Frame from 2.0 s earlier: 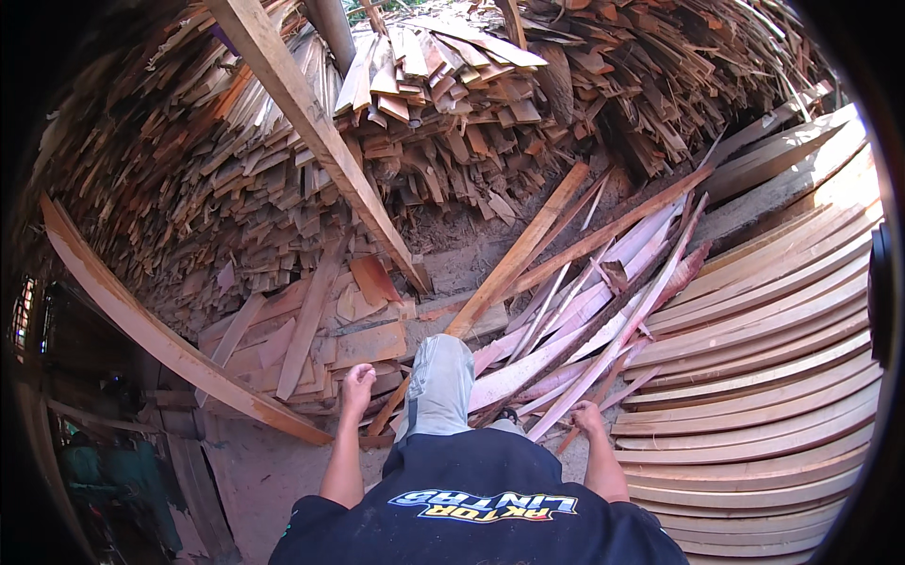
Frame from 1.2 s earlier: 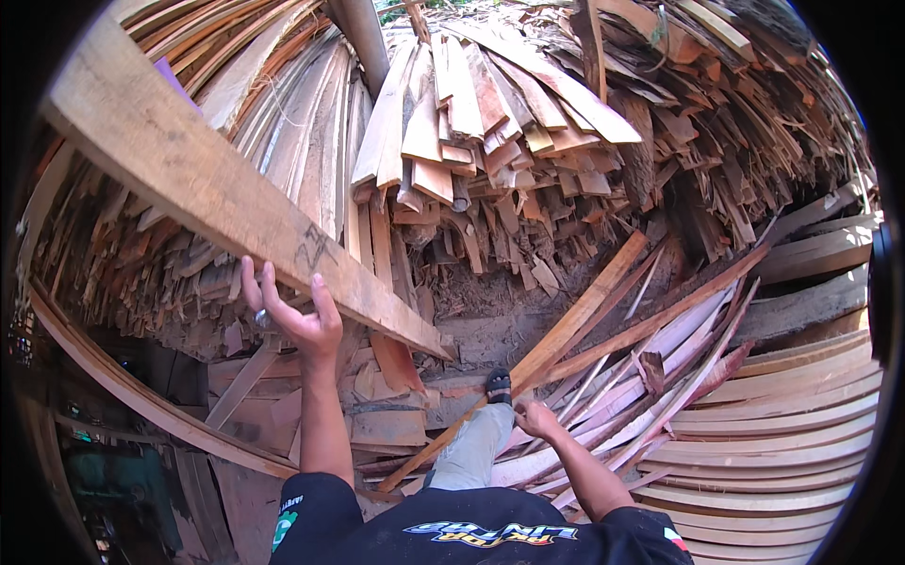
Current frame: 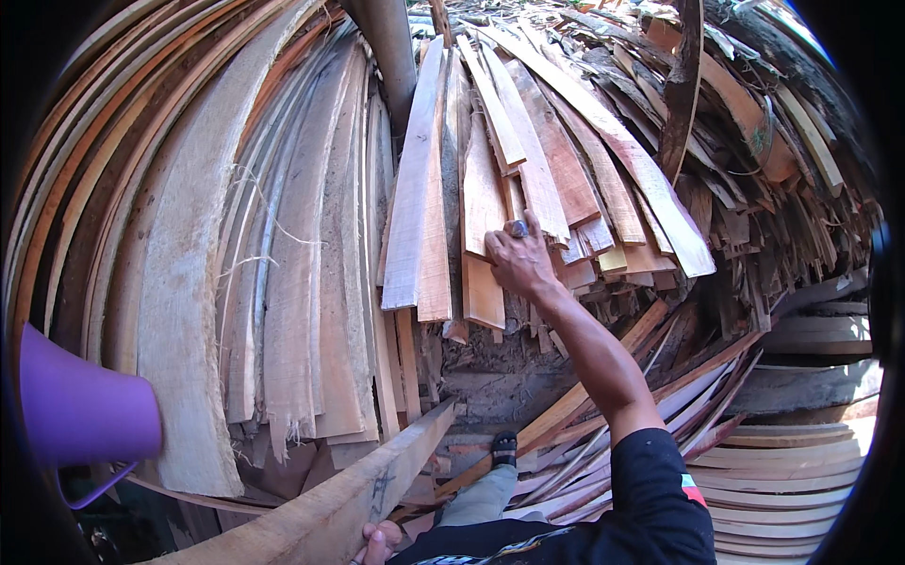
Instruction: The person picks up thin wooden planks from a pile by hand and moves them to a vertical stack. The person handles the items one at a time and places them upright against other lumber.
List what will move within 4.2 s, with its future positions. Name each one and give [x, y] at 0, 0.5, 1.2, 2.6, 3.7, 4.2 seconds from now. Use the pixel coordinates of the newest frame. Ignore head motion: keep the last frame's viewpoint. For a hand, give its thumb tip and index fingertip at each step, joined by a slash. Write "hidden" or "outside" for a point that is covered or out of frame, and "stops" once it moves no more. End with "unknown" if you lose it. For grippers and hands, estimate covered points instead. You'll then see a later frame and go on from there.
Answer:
flat pale wooden plank: [484, 282] [484, 282] [484, 282] [484, 282] [484, 236] [463, 204]
wavy bark-backed wooden slab: [454, 148] [454, 148] [454, 148] [454, 148] [466, 206] [446, 182]
wide plank with one bark edge: [484, 186] [496, 171] [529, 131] [562, 133] [627, 211] [627, 211]
left hand: [366, 526]/[366, 532] [376, 531]/[373, 541] [379, 518]/[369, 531] [498, 354]/[476, 338] [470, 341]/[465, 332] [461, 335]/[462, 332]
right hand: [504, 259]/[498, 242] [521, 239]/[518, 228] [560, 140]/[563, 126] [610, 146]/[616, 152] [524, 320]/[535, 300] [477, 315]/[486, 306]

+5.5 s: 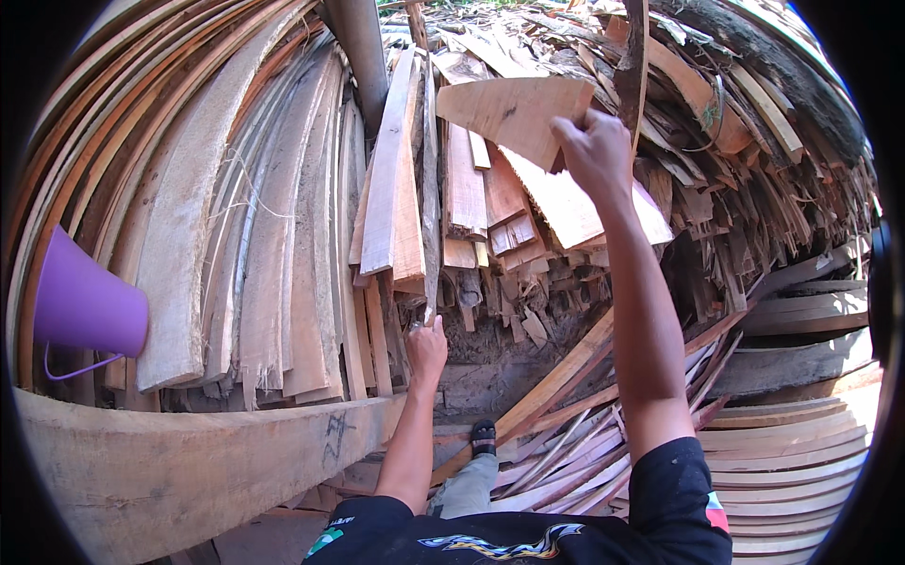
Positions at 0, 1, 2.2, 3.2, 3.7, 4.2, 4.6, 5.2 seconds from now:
flat pale wooden plank: [516, 116] [507, 191] [523, 371] [543, 499] [632, 546] outside outside [255, 542]
left hand: [438, 316]/[431, 335] [423, 337]/[409, 329] [501, 444]/[500, 422] [521, 463]/[540, 456] outside outside outside [294, 553]/[290, 546]
right hand: [556, 124]/[562, 141] [564, 276]/[563, 272] [511, 503]/[509, 493] outside outside unknown

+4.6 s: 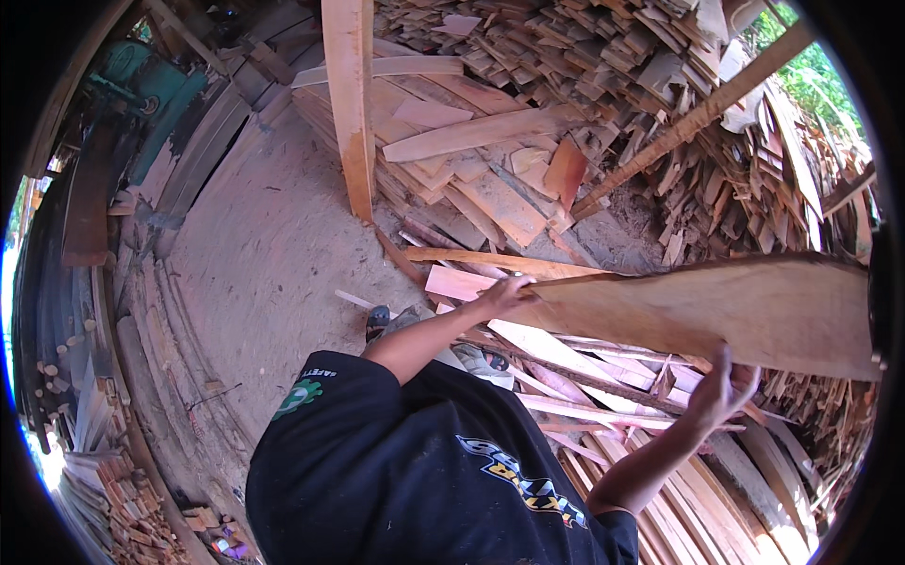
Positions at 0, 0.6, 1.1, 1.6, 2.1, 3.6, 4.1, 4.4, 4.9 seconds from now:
flat pale wooden plank: [693, 311] [420, 85] [340, 101] [351, 93] [361, 87] stops
wavy bark-backed wooden slab: [753, 107] [753, 107] [753, 107] [753, 107] [753, 107] [753, 107] [753, 107] [753, 107] [773, 122]
left hand: [544, 302]/[538, 289] [355, 188]/[353, 183] [302, 285]/[304, 292] [306, 269]/[311, 273] [308, 266]/[310, 269] [579, 213]/[578, 209] [726, 143]/[711, 155] [718, 126]/[722, 137] [764, 142]/[764, 146]
right hand: [726, 355]/[741, 343] [377, 126]/[383, 120] [362, 119]/[370, 117] [371, 114]/[390, 112] [439, 307]/[452, 309] [573, 374]/[573, 375] [656, 327]/[653, 330] [701, 291]/[699, 295] [707, 275]/[703, 279]

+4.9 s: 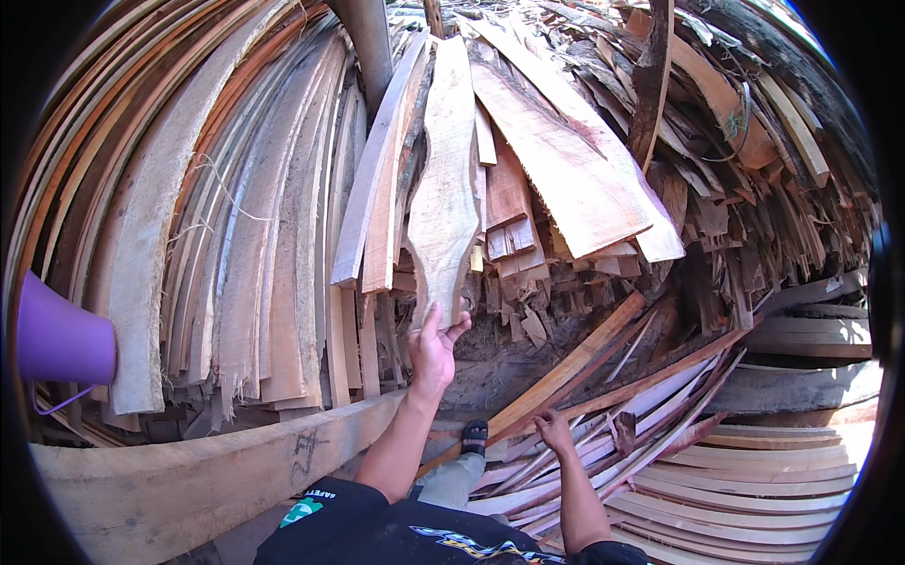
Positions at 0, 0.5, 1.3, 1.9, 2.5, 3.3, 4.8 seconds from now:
wavy bark-backed wooden slab: [447, 191] [479, 177] [530, 249] [524, 274] [489, 291] [537, 435] [277, 537]
left hand: [434, 305]/[445, 297] [503, 301]/[505, 305] [499, 447]/[509, 422] [527, 300]/[533, 304] [490, 335]/[485, 322] [503, 562]/[505, 550] outside
right hand: [536, 418]/[538, 417] [569, 329]/[565, 328] [576, 340]/[575, 329] [589, 521]/[601, 496] [511, 516]/[537, 489] [480, 559]/[503, 562] outside

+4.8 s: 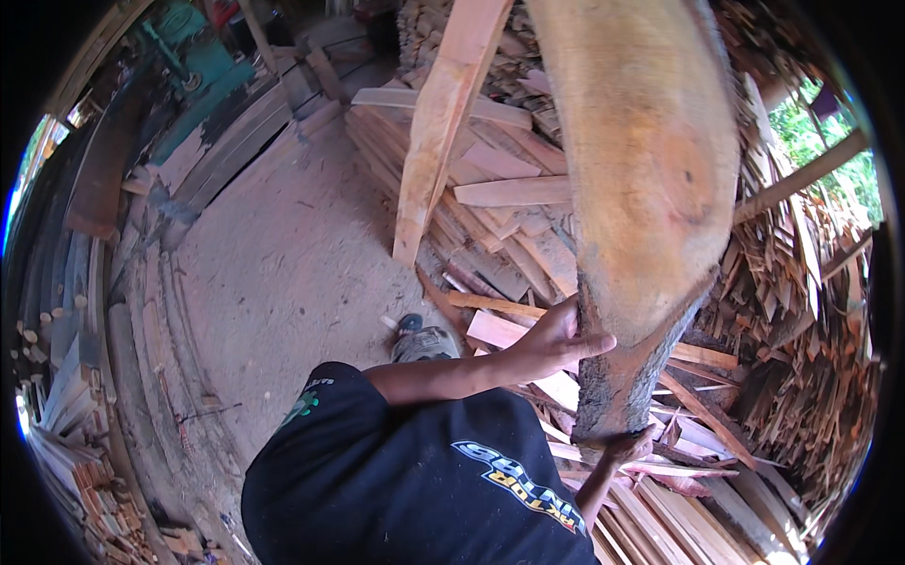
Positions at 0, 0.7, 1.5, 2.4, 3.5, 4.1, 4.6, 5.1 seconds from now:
wavy bark-backed wooden slab: [651, 191] [450, 189] [466, 69] [461, 49] [457, 90] [467, 88] stops
left hand: [611, 340]/[614, 301] [467, 216]/[510, 241] [433, 133]/[485, 129] [445, 83]/[440, 74] [466, 190]/[465, 171] [520, 284]/[518, 271] [533, 314]/[523, 313] [617, 271]/[609, 269]
right hand: [656, 429]/[633, 432] [616, 144]/[639, 175] outside [435, 7]/[424, 1] [469, 392]/[470, 396] [558, 451]/[558, 450] [690, 368]/[689, 370] [801, 273]/[795, 275]

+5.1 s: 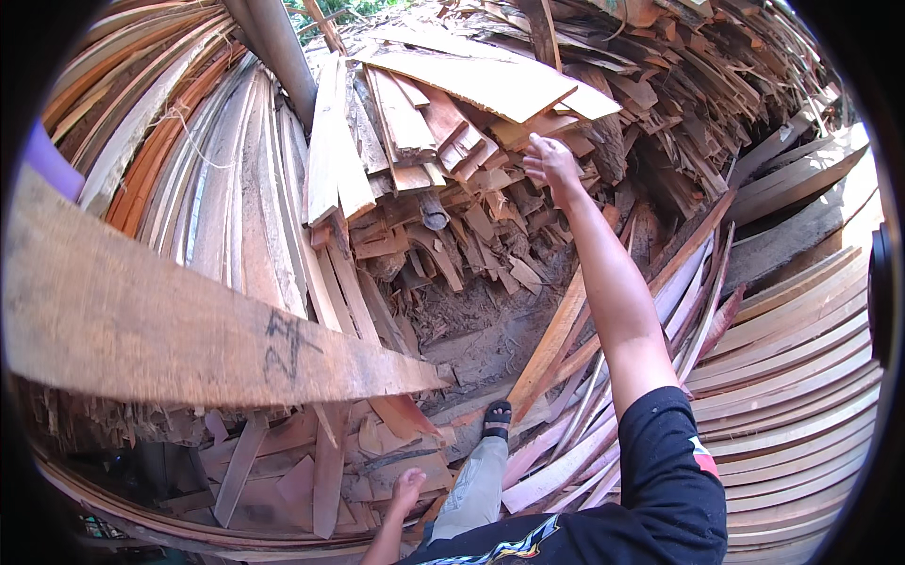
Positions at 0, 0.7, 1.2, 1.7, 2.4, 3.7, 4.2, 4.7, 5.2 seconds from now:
wide plank with one bark edge: [478, 82] [509, 140] [555, 307] [530, 294] [655, 356] outside outside outside outside
left hand: [423, 475]/[421, 472] [466, 423]/[467, 416] [460, 253]/[487, 258] [492, 288]/[497, 290] [615, 502]/[610, 501] unknown
right hand: [535, 137]/[533, 143] [569, 224]/[567, 225] [627, 497]/[627, 473] [583, 515]/[577, 506] [581, 550]/[581, 545] outside outside outside outside

